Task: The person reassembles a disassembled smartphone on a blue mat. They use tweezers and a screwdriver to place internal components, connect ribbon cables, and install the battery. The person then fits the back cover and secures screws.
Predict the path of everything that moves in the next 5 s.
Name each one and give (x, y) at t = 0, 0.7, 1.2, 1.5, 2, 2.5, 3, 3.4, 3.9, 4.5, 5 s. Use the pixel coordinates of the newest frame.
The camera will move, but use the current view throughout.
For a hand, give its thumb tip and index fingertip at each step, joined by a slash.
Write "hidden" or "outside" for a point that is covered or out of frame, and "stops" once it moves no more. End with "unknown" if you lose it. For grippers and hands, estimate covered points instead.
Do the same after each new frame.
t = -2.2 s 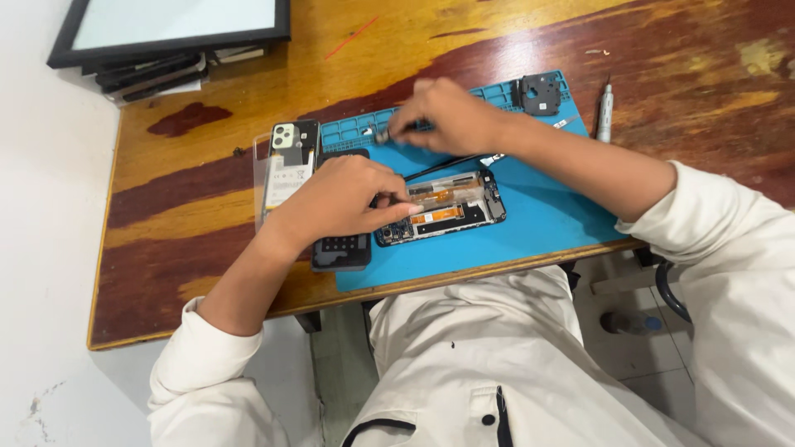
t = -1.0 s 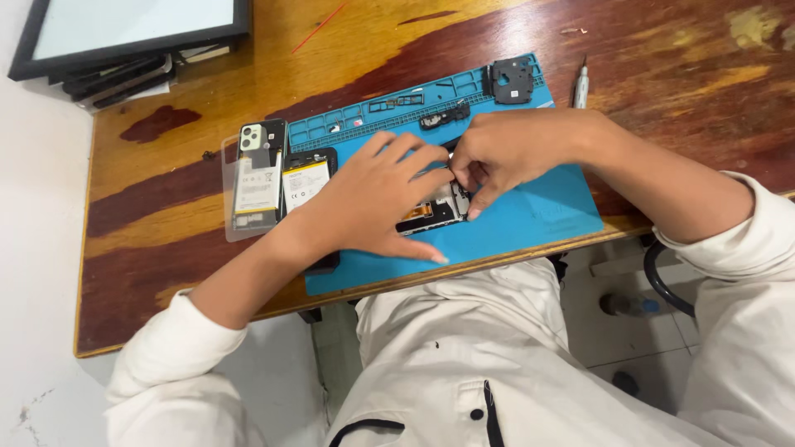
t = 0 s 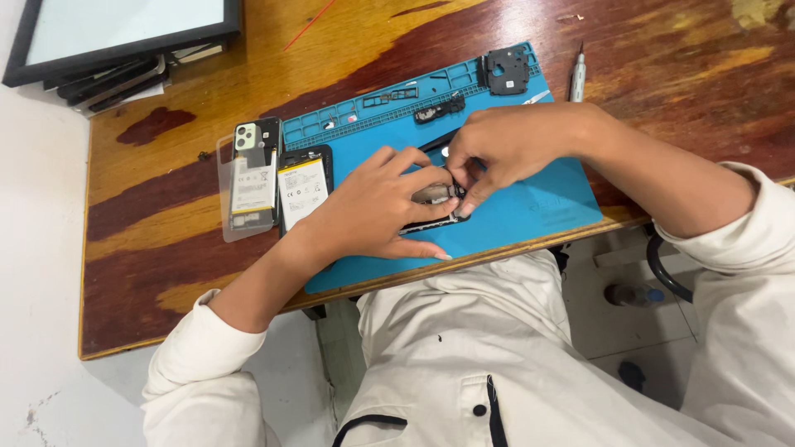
left hand: (444, 263)/(451, 209) (444, 250)/(452, 210) (446, 246)/(456, 209) (444, 243)/(456, 210) (446, 234)/(460, 210) (444, 240)/(461, 214) (448, 240)/(462, 213) (448, 242)/(456, 217) (444, 238)/(459, 210) stops
right hand: (469, 218)/(475, 192) (467, 220)/(480, 192) (474, 216)/(480, 190) (473, 218)/(480, 190) (483, 217)/(478, 189) (482, 215)/(477, 192) (481, 213)/(484, 189) (471, 217)/(482, 187) (466, 174)/(485, 172) (464, 171)/(483, 169) (470, 199)/(478, 173)

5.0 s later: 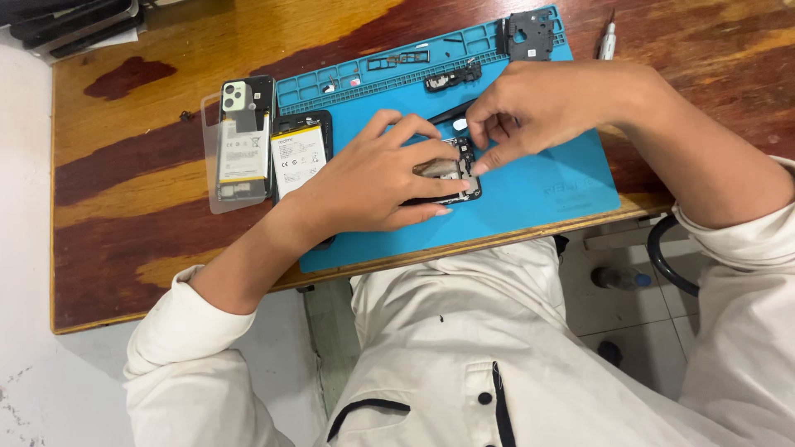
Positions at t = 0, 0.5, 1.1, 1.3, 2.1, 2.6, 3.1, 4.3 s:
left hand: (444, 215)/(467, 191) (444, 217)/(463, 192) (446, 224)/(465, 189) (445, 229)/(464, 195) (444, 230)/(464, 191) (450, 234)/(474, 188) (451, 234)/(472, 187) (448, 227)/(466, 186)
right hand: (477, 177)/(486, 150) (479, 192)/(489, 150) (480, 191)/(487, 149) (480, 189)/(485, 146) (486, 196)/(481, 146) (491, 202)/(482, 145) stops

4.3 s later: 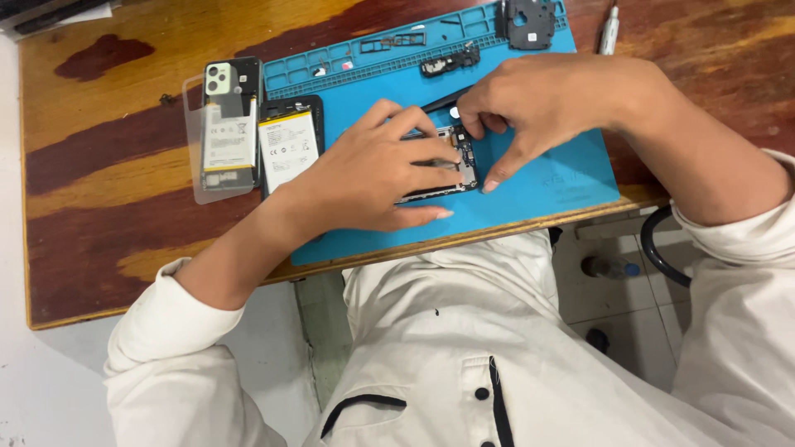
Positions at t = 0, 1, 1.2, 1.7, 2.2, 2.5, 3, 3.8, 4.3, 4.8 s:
opened smartphone chassis: (429, 164) (407, 167) (407, 167) (407, 167) (407, 167) (407, 167) (407, 167) (416, 167) (415, 182) (414, 192)
white battery with yellow edges: (288, 149) (288, 149) (288, 149) (295, 153) (275, 165) (362, 95) (428, 35) (411, 91) (410, 148) (411, 164)
left hand: (443, 218)/(462, 175) (333, 71)/(323, 67) (271, 50)/(256, 48) (319, 189)/(288, 105) (317, 159)/(278, 113) (374, 69)/(349, 75) (398, 173)/(386, 137) (394, 195)/(393, 178) (383, 219)/(394, 198) (381, 224)/(397, 200)
right hand: (487, 194)/(479, 134) outside (553, 7)/outside (535, 22)/outside (523, 31)/(533, 10) (462, 151)/(438, 50) (460, 89)/outside (453, 134)/(428, 54) (453, 180)/(427, 121) (442, 170)/(413, 128)

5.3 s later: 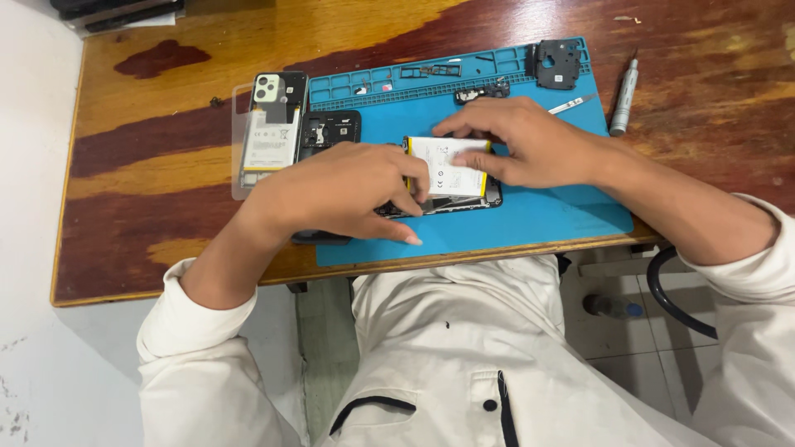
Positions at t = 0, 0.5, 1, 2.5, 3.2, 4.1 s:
opened smartphone chassis: (441, 201) (450, 188) (478, 197) (437, 194) stops
white battery with yellow edges: (447, 168) (455, 139) (445, 165) (446, 182) (448, 192) (452, 189)
left hand: (406, 247)/(408, 220) (434, 254)/(425, 229) (430, 276)/(453, 234) (411, 230)/(422, 155) (415, 230)/(418, 174) (421, 205)/(425, 160)
right hand: (461, 164)/(439, 135) (465, 117)/(450, 106) (457, 148)/(435, 138) (465, 176)/(436, 156) (469, 203)/(440, 173) (481, 228)/(435, 160)

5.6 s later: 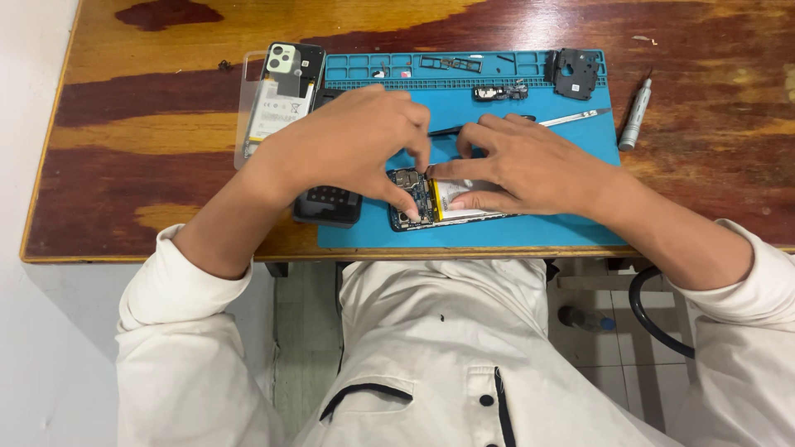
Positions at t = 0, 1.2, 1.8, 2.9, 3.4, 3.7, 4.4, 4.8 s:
black cleaning brush: (447, 130) (447, 130) (447, 130) (461, 132) (456, 128) (461, 102) (504, 158) (544, 144)
left hand: (410, 221)/(419, 171) (410, 231)/(414, 175) (441, 220)/(403, 186) (418, 156)/(414, 138) (416, 138)/(412, 128) (438, 115)/(434, 104) (438, 199)/(462, 123) (466, 219)/(496, 161)
right hand: (459, 213)/(433, 179) (464, 213)/(438, 176) (495, 154)/(474, 141) (486, 157)/(479, 124) (477, 151)/(471, 125) (485, 120)/(480, 101) (527, 130)/(538, 125) (565, 121)/(575, 107)

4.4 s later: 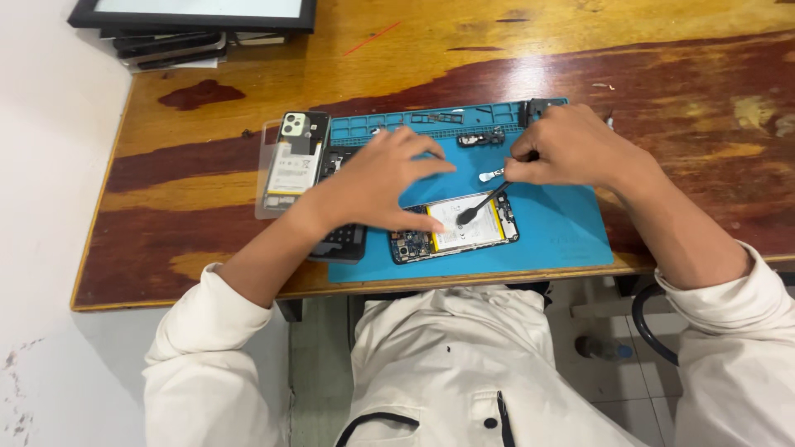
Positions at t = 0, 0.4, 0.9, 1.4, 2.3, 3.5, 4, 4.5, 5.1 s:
black cleaning brush: (494, 194) (530, 179) (529, 182) (524, 179) (473, 181) stops
small black speaker module: (481, 138) (481, 138) (481, 138) (481, 138) (475, 141) (458, 156) (455, 158) (454, 171) (457, 181)
left hand: (436, 234)/(452, 166) (463, 251)/(486, 197) (462, 248)/(488, 198) (454, 230)/(473, 192) (425, 180)/(416, 170) (451, 166)/(447, 142) (443, 163)/(441, 144) (435, 164)/(434, 153) (437, 178)/(434, 166)
right hand: (513, 167)/(524, 163) (547, 157)/(555, 145) (539, 160)/(553, 157) (534, 157)/(545, 160) (467, 152)/(463, 143) (455, 149)/(453, 154) (457, 154)/(449, 156) (456, 169)/(447, 165) (457, 179)/(451, 174)

